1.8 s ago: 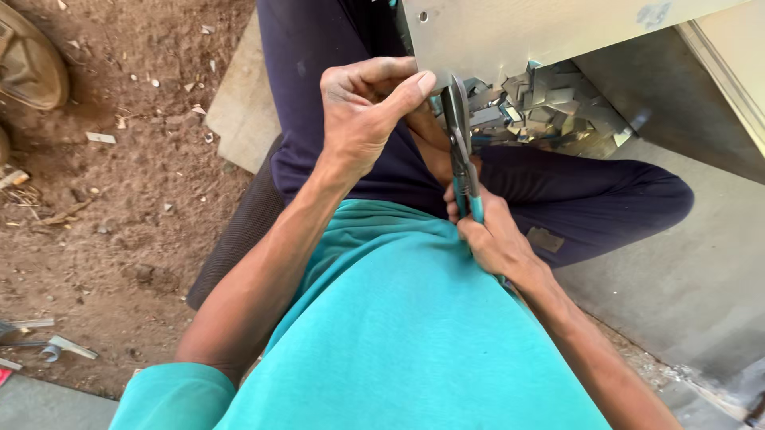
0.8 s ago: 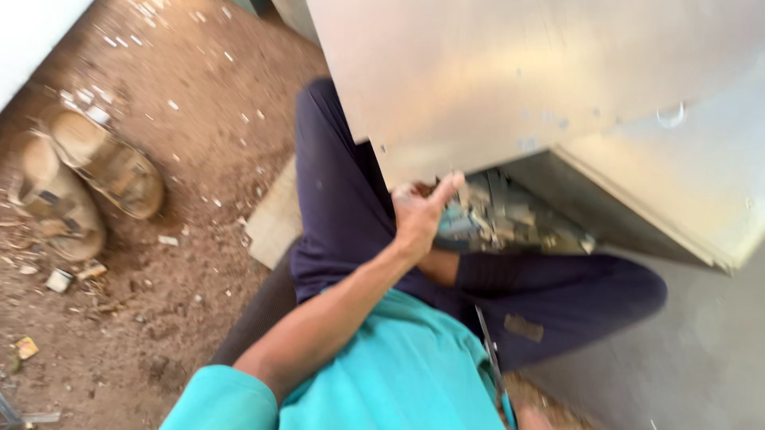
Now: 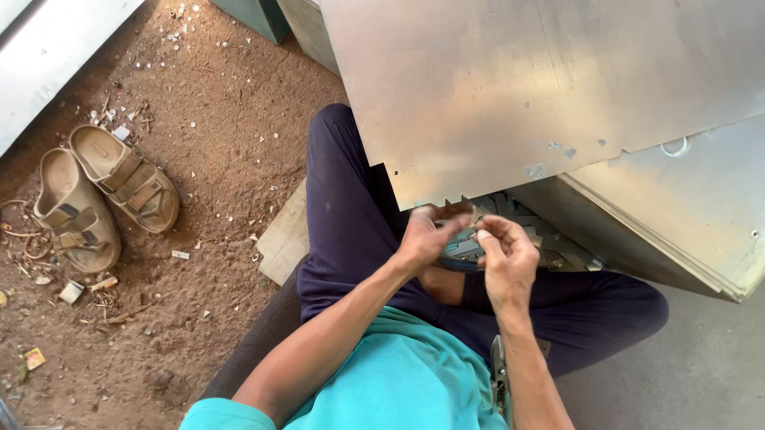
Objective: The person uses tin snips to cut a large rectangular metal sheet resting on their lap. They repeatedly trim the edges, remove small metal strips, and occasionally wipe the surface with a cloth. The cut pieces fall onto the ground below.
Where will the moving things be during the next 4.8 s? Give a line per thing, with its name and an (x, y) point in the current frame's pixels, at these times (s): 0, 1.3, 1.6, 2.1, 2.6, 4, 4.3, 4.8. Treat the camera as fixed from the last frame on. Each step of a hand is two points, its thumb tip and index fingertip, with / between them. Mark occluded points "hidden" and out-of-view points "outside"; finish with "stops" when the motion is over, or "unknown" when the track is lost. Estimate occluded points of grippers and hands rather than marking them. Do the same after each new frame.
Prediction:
large metal sheet with notched edges: (538, 78) outside hidden hidden hidden hidden hidden hidden
large mottled metal sheet: (687, 203) (687, 203) (687, 203) (552, 22) (552, 151) (572, 208) (574, 216) (557, 218)
small dark notched metal template: (543, 348) (543, 348) (543, 348) (543, 348) (543, 348) (618, 403) (607, 360) (564, 356)
left hand: (468, 221)/(466, 210) outside/(656, 9) (656, 132)/(654, 121) (579, 84)/(592, 25) (545, 306)/(617, 278) (570, 307)/(622, 334) (575, 324)/(630, 343) (585, 352)/(569, 338)
right hand: (484, 232)/(486, 218) outside (673, 354)/(688, 345) (674, 267)/(733, 262) (538, 384)/(555, 362) (621, 417)/(626, 412) (632, 361)/(643, 358) (463, 429)/(503, 397)

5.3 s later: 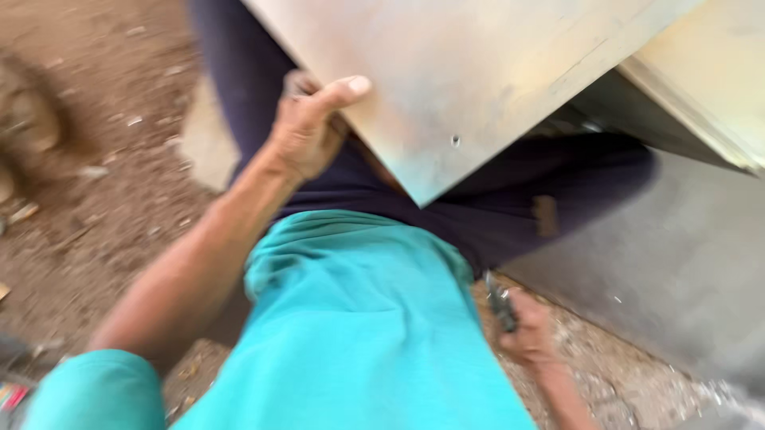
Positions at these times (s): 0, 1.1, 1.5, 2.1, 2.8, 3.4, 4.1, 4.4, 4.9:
tin snips with teal handles: (501, 306) (537, 188) (526, 211) (529, 208) (549, 186) (554, 239) (556, 195) (569, 203) (539, 244)
large mottled metal sheet: (454, 66) (475, 56) (517, 39) (526, 51) (513, 32) (512, 1) outside outside (531, 3)
left hand: (376, 98)/(380, 78) (438, 105)/(441, 105) (583, 135)/(574, 138) (580, 142)/(569, 137) (551, 149)/(544, 153) (538, 229)/(503, 222) (633, 160)/(623, 144) (633, 171)/(619, 154) (591, 149)/(581, 141)
right hand: (490, 308)/(490, 295) (529, 257)/(514, 230) (477, 260)/(469, 227) (481, 242)/(474, 229) (503, 210)/(491, 214) (512, 276)/(507, 271) (501, 228)/(505, 197) (515, 231)/(515, 208) (487, 284)/(482, 254)

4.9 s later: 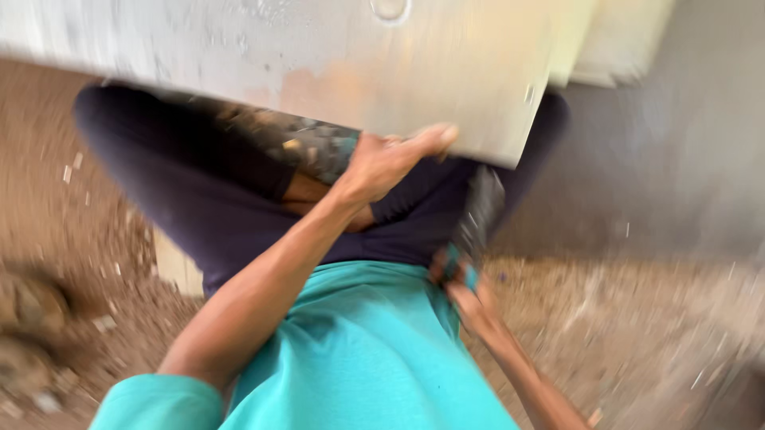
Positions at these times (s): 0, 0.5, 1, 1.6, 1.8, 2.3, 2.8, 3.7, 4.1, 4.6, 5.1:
tin snips with teal handles: (476, 227) (415, 187) (404, 177) (427, 197) (451, 210) (452, 185) (450, 184) (457, 182) (458, 207) (441, 173) (447, 156)
large mottled metal sheet: (311, 60) (291, 91) (273, 94) (285, 96) (285, 96) (316, 58) (313, 57) (311, 57) (273, 43) (293, 46) (292, 46)
left hand: (446, 136)/(441, 130) (318, 184)/(306, 149) (310, 182)/(296, 142) (304, 177)/(299, 165) (301, 161)/(305, 150) (451, 117)/(456, 106) (458, 116)/(462, 106) (458, 118)/(463, 109) (241, 78)/(253, 89) (340, 82)/(361, 92) (341, 78)/(359, 82)
right hand: (449, 285)/(436, 258) (455, 235)/(426, 215) (439, 210)/(438, 209) (459, 239)/(446, 230) (468, 271)/(451, 259) (421, 243)/(412, 224) (422, 236)/(413, 226) (430, 240)/(421, 237) (453, 259)/(444, 258) (452, 232)/(437, 214) (470, 206)/(459, 202)

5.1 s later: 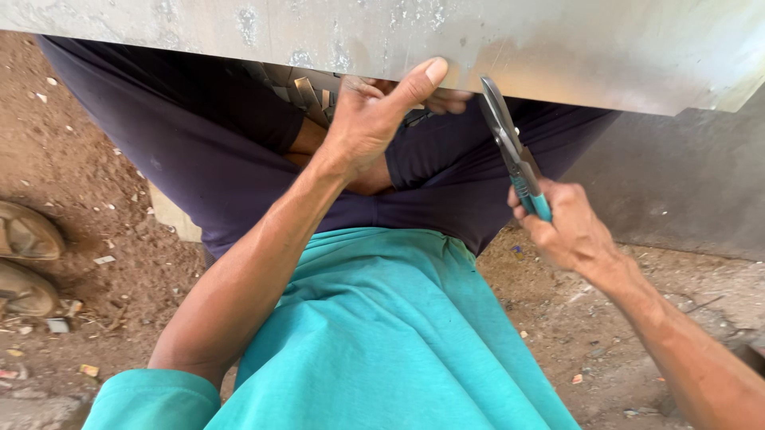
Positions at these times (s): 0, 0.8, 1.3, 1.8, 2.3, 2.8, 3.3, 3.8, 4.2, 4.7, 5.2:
tin snips with teal handles: (516, 158) (556, 212) (518, 231) (619, 289) (324, 149) (346, 107) (335, 125) (397, 106) (461, 260) (467, 318) (467, 318)
large mottled metal sheet: (394, 42) (351, 27) (372, 40) (316, 15) (142, 50) (128, 54) (146, 66) (107, 65) (182, 66) (235, 33) (254, 7)
left hand: (432, 73)/(446, 73) (530, 105)/(527, 93) (532, 123)/(521, 95) outside (223, 79)/(234, 67) (209, 81)/(227, 65) (331, 60)/(340, 48) (278, 39)/(307, 29) (361, 72)/(365, 67) (362, 69)/(369, 61) (356, 81)/(368, 82)
right hand: (536, 222)/(521, 212) (478, 222)/(484, 218) (477, 276)/(470, 259) (588, 253)/(600, 246) (421, 209)/(397, 188) (442, 149)/(438, 148) (359, 216)/(358, 206) (473, 159)/(481, 145) (484, 300)/(494, 286) (454, 232)/(461, 214) (470, 205)/(473, 187)

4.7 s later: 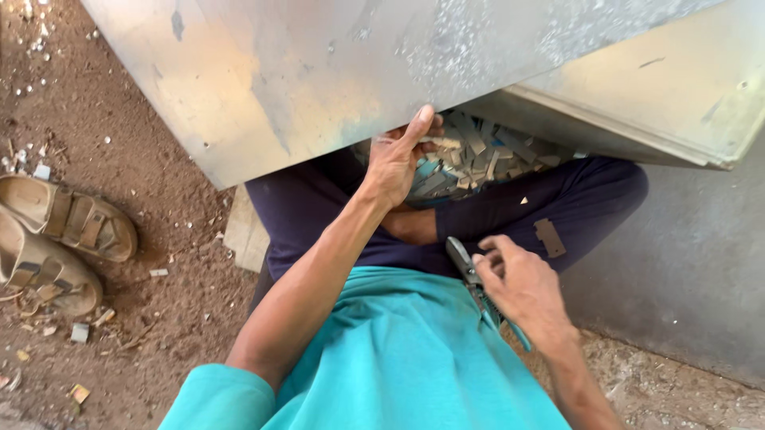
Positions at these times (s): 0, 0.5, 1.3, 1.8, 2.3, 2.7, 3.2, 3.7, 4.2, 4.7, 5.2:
tin snips with teal handles: (479, 290) (479, 290) (479, 290) (479, 290) (479, 290) (479, 290) (479, 290) (479, 290) (479, 290) (479, 290) (503, 311)
large mottled metal sheet: (359, 66) (380, 52) (426, 13) (399, 58) (391, 54) (388, 61) (406, 84) (383, 85) (381, 93) (399, 95) (433, 86)
small dark notched metal template: (549, 238) (549, 238) (549, 238) (549, 238) (573, 248) (565, 190) (579, 188) (593, 185) (570, 215) (550, 242) (532, 266)
left hand: (428, 113)/(431, 112) (421, 121)/(427, 126) (218, 146)/(166, 148) (267, 307)/(265, 285) (427, 197)/(422, 207) (466, 181)/(471, 190) (466, 175)/(465, 177) (464, 187)/(451, 219) (460, 181)/(449, 210) (464, 206)/(465, 194) (513, 188)/(513, 186)
right hand: (476, 258)/(482, 248) (491, 239)/(495, 227) (469, 137)/(482, 117) (473, 231)/(468, 239) (551, 247)/(574, 233) (555, 206)/(571, 192) (530, 206)/(515, 195) (584, 195)/(577, 181) (541, 222)/(535, 212) (491, 282)/(479, 265) (502, 331)/(500, 323)

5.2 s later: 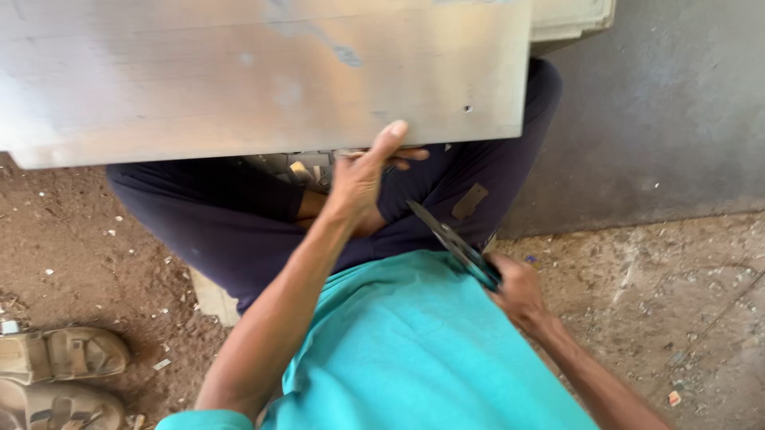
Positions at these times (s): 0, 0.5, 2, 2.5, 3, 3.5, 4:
tin snips with teal handles: (461, 250) (467, 171) (323, 226) (254, 200) (265, 187) (204, 180) (225, 174)
large mottled metal sheet: (269, 78) (300, 77) (241, 62) (218, 71) (218, 77) (219, 69) (223, 71)
rectangular metal offcut: hidden hidden hidden (237, 163) (236, 164) (244, 160) (223, 178)
left hand: (398, 132)/(405, 130) (429, 109)/(435, 110) (188, 165)/(197, 162) (244, 178)/(252, 172) (240, 178)/(251, 171) (253, 173)/(266, 176) (228, 185)/(223, 187)
right hand: (487, 267)/(484, 261) (461, 256)/(442, 229) (433, 242)/(414, 227) (374, 207)/(352, 193) (374, 194)/(367, 195) (338, 190)/(337, 187) (350, 178)/(359, 174)

